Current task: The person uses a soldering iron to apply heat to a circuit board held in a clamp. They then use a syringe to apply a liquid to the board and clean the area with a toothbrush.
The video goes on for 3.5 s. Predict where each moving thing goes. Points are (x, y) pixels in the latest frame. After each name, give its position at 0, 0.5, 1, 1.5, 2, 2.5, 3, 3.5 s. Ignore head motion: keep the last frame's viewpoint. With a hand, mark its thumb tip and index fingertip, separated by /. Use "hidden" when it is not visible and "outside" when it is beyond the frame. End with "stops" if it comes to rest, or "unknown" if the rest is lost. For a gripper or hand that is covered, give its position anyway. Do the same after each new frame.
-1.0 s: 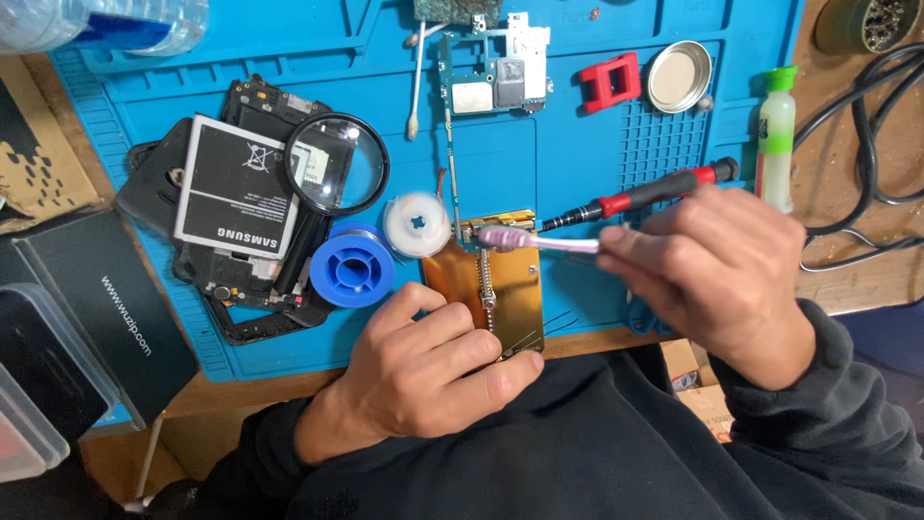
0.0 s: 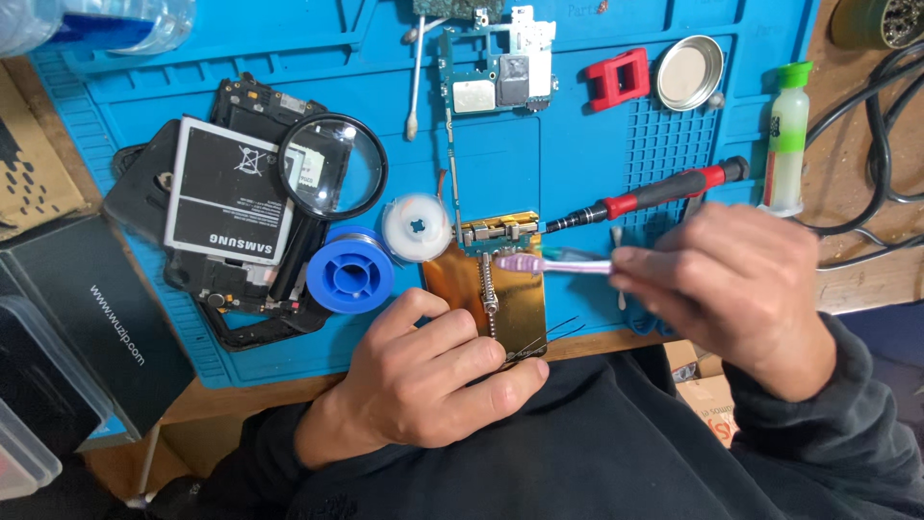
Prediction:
pink and white toothbrush: (593, 267) (579, 254) (597, 285) (617, 275) (604, 264) (595, 258) (603, 254) (617, 260)
left hand: (538, 347)/(536, 365) (540, 349)/(535, 364) (541, 349)/(536, 367) (545, 345)/(542, 358) (535, 350)/(551, 353) (534, 336)/(541, 346) stops
right hand: (607, 275)/(621, 259) (593, 265)/(611, 241) (609, 293)/(625, 272) (629, 285)/(649, 257) (616, 267)/(637, 245) (611, 265)/(627, 236) (611, 258)/(639, 234) (635, 267)/(655, 229)

